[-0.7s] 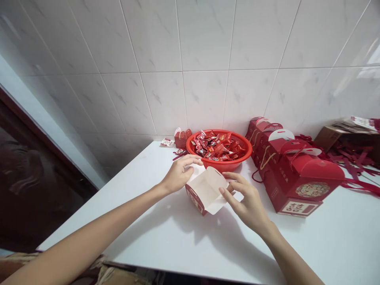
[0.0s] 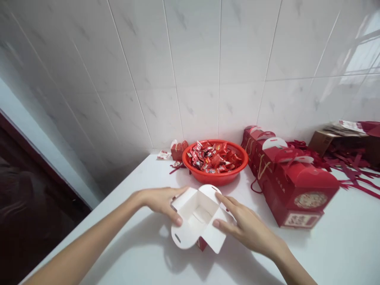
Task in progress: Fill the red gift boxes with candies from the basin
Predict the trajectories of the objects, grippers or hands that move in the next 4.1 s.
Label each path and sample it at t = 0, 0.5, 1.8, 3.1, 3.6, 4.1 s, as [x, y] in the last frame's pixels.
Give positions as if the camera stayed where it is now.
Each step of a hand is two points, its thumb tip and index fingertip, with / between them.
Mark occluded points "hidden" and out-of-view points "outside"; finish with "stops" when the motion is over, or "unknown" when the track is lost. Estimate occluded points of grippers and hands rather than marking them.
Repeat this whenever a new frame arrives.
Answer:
red gift box with white interior: [199, 219] [207, 206] [216, 216] stops
left hand: [181, 231]/[196, 194] [191, 211]/[196, 174] unknown
right hand: [217, 225]/[214, 197] [224, 213]/[222, 190] [238, 192]/[238, 204] [250, 183]/[246, 190] [251, 183]/[257, 179] [245, 185]/[245, 185]

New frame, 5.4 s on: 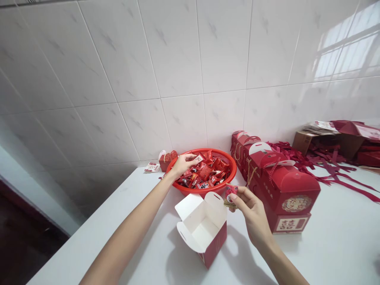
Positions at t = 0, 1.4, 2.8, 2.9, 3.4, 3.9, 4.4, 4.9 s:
red gift box with white interior: [204, 230] [204, 230] [204, 230] [204, 230] [205, 238] [199, 237] [199, 239] [206, 248]
bunch of pink and red wrapped candies: [230, 195] [240, 187] [237, 192] [236, 191] [214, 202] [201, 239] [201, 239] hidden
red wrapped candy: hidden hidden [203, 174] [204, 188] [200, 234] [200, 234] [200, 234] hidden
left hand: [202, 160]/[201, 159] [214, 176]/[212, 176] [208, 181]/[208, 174] [206, 192]/[207, 183] [194, 233]/[205, 211] [191, 243]/[196, 220] [189, 247]/[192, 215] [197, 284]/[207, 227]
right hand: [231, 193]/[230, 193] [242, 186]/[243, 185] [240, 188]/[237, 187] [240, 189]/[237, 187] [219, 198]/[217, 191] [209, 208]/[203, 202] [217, 232]/[210, 212] [212, 231]/[209, 202]

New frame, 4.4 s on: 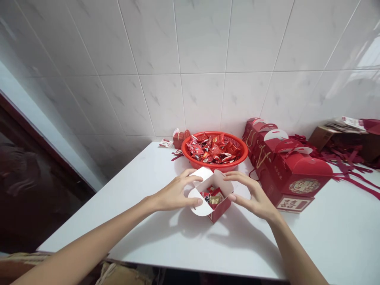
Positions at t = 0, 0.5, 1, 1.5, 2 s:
red gift box with white interior: [211, 197] [217, 204] [216, 206] [222, 213] [240, 222]
left hand: [202, 202]/[205, 182] [209, 225]/[219, 190] [215, 204]/[213, 178] [219, 208]/[223, 196] [228, 226]/[232, 211]
right hand: [228, 194]/[223, 179] [222, 194]/[222, 173] [218, 216]/[221, 190] [213, 224]/[226, 199] [232, 238]/[243, 217]

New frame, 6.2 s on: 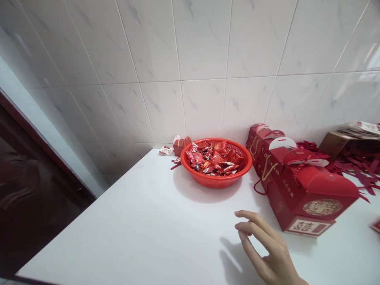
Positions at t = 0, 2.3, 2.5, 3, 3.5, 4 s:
red gift box with gold rope handles: hidden hidden hidden hidden [166, 207] [201, 225]
right hand: [246, 232]/[239, 235] [244, 241]/[235, 246] [242, 241]/[234, 246] [241, 237]/[235, 243] [234, 234]/[225, 225] [212, 213]/[207, 196]

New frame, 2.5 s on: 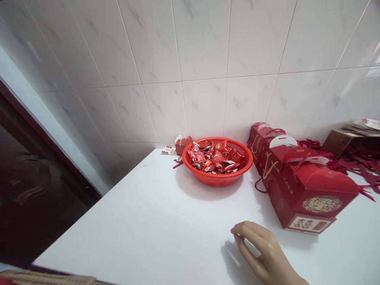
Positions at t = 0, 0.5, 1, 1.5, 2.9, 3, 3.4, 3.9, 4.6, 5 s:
red gift box with gold rope handles: hidden hidden [169, 203] [202, 218] [205, 211] [204, 211] [200, 210] [204, 207] [207, 204] [208, 204]
right hand: [241, 236]/[233, 240] [240, 233]/[234, 238] [233, 230]/[224, 221] [212, 209]/[207, 192] [217, 217]/[207, 209] [218, 219]/[206, 216] [216, 218]/[209, 193] [214, 213]/[217, 196] [236, 190]/[231, 191] [236, 190]/[233, 192]

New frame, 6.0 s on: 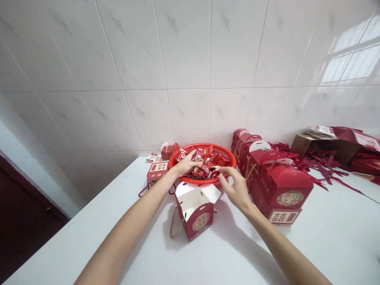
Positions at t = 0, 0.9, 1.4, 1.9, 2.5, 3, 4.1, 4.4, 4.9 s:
red gift box with gold rope handles: [197, 211] [197, 211] [197, 211] [197, 211] [197, 211] [197, 211] [209, 218] [211, 218] [222, 226]
bunch of red and white wrapped candies: hidden [212, 159] [213, 159] [210, 161] [228, 167] [228, 168] [201, 223] [201, 223] hidden
red and gold wrapped candy: hidden hidden hidden hidden [197, 169] [200, 175] [196, 226] [196, 226] hidden
left hand: [204, 163]/[200, 149] [202, 155]/[200, 157] [203, 155]/[204, 158] [209, 166]/[211, 161] [197, 175]/[201, 170] [200, 179]/[205, 173] [188, 223]/[202, 203] [192, 228]/[206, 209] [208, 220]/[226, 212]
right hand: [220, 175]/[217, 172] [209, 160]/[211, 160] [210, 157]/[213, 160] [209, 160]/[210, 160] [227, 164]/[229, 163] [228, 165]/[227, 163] [208, 197]/[206, 192] [225, 217]/[227, 199] [227, 238]/[225, 216]

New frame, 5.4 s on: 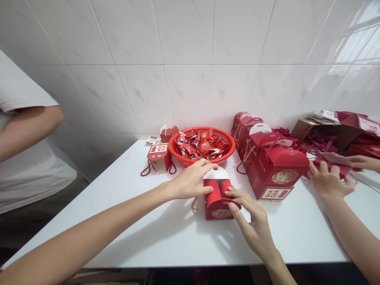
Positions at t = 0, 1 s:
left hand: [211, 188]/[220, 168] [222, 196]/[223, 189]
right hand: [230, 204]/[227, 205] [215, 209]/[232, 187]

